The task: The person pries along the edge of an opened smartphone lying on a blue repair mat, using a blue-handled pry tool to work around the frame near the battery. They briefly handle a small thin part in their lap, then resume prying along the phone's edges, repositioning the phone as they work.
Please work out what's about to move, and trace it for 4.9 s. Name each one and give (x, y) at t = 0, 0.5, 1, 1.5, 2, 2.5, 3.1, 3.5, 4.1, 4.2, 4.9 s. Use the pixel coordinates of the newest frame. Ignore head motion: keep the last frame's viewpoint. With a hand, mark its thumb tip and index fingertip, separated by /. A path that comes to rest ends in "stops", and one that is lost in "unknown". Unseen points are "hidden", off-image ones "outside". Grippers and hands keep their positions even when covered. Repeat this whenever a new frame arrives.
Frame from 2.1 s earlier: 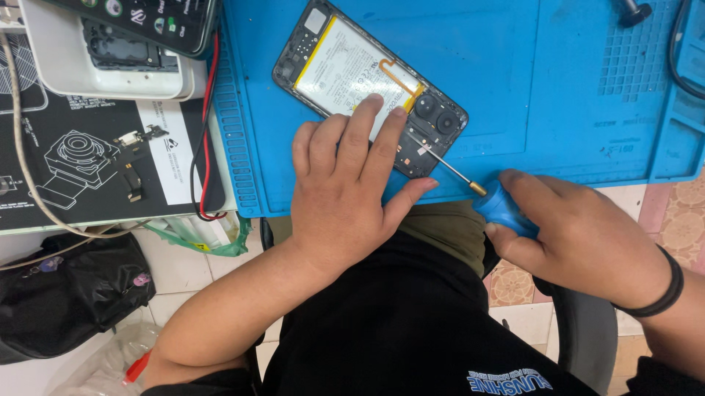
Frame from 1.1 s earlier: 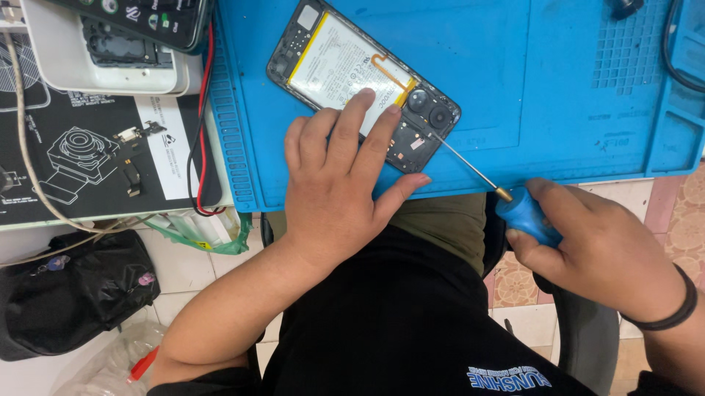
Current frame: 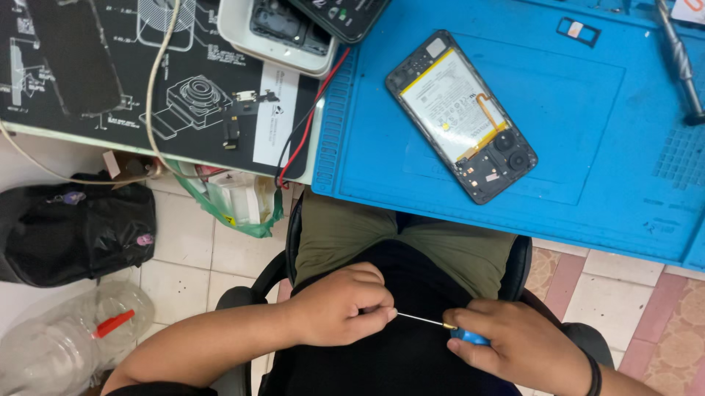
opened smartphone with exposed battery: (460, 117) (460, 117) (460, 117) (460, 117) (460, 117) (463, 117) (463, 135) (452, 134) (446, 134) stops
blue-handled pry tool with metal shaft: (465, 334) (458, 343) (483, 329) (476, 312) (601, 220) (598, 194) (604, 225) (601, 275) (593, 273) (594, 274) (586, 276)
left hand: (391, 319)/(384, 318) (373, 329)/(366, 329) (324, 264)/(319, 265) (255, 185)/(248, 180) (342, 265)/(334, 237) (434, 158)/outside (483, 233)/(493, 179) (517, 260)/(542, 212) (510, 259)/(556, 210) (507, 258)/(553, 210) (504, 254)/(550, 212)
right hand: (451, 347)/(442, 321) (449, 359)/(436, 333) (466, 341)/(458, 315) (466, 329)/(456, 297) (569, 240)/(583, 188) (589, 210)/(590, 149) (597, 243)/(594, 201) (583, 299)/(611, 255) (569, 291)/(601, 254) (576, 293)/(604, 252) (573, 303)/(602, 255)

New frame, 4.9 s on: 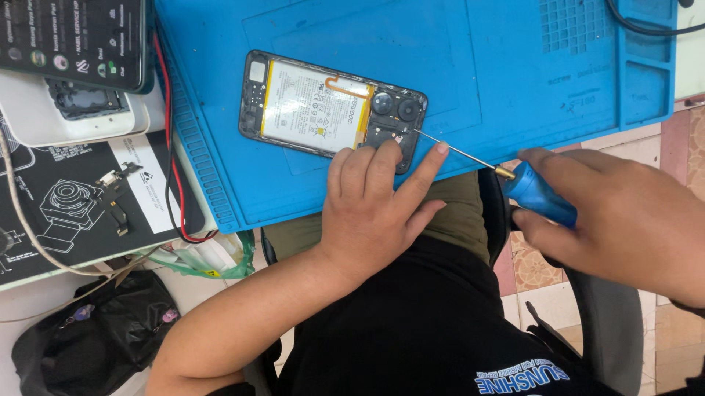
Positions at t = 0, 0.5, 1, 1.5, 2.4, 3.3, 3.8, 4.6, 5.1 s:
blue-handled pry tool with metal shaft: (528, 186) (530, 186) (529, 177) (512, 176) (509, 177) (507, 174) (511, 168) stops
left hand: (437, 203)/(445, 149) (438, 197)/(449, 140) (440, 189)/(437, 139) (440, 195)/(443, 121) (434, 191)/(441, 115) (429, 183)/(440, 110) stops
right hand: (525, 219)/(535, 157) (523, 211)/(540, 156) (517, 207)/(530, 148) (506, 208)/(509, 147) (507, 218)/(510, 139) (503, 212)/(510, 136) (509, 206)/(511, 133) (512, 205)/(515, 133) (515, 203)/(514, 130)

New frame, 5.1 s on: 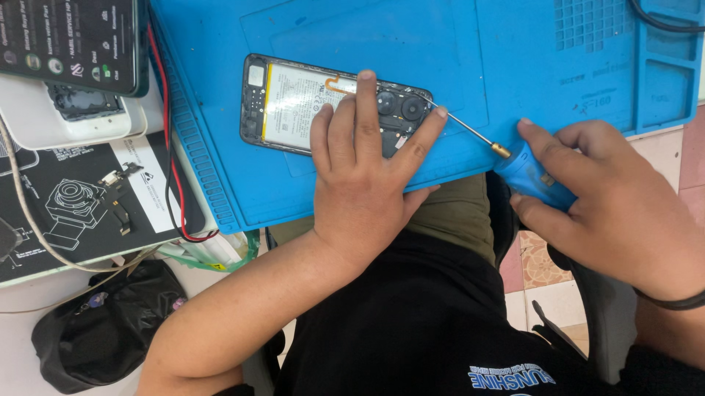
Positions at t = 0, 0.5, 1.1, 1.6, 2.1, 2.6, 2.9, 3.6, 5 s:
blue-handled pry tool with metal shaft: (522, 168) (542, 137) (541, 133) (533, 132) (533, 129) (534, 133) (494, 123) (540, 137) (537, 137)
left hand: (430, 184)/(448, 111) (432, 181)/(446, 103) (433, 184)/(448, 102) (434, 178)/(446, 99) (439, 168)/(444, 95) (436, 171)/(445, 98) (432, 166)/(443, 91) (426, 175)/(444, 100) (433, 176)/(448, 96)
right hand: (521, 208)/(523, 131) (549, 173)/(535, 98) (555, 170)/(531, 96) (547, 169)/(524, 93) (544, 166)/(520, 92) (543, 169)/(523, 95) (511, 165)/(491, 91) (553, 173)/(532, 103) (545, 176)/(527, 98)

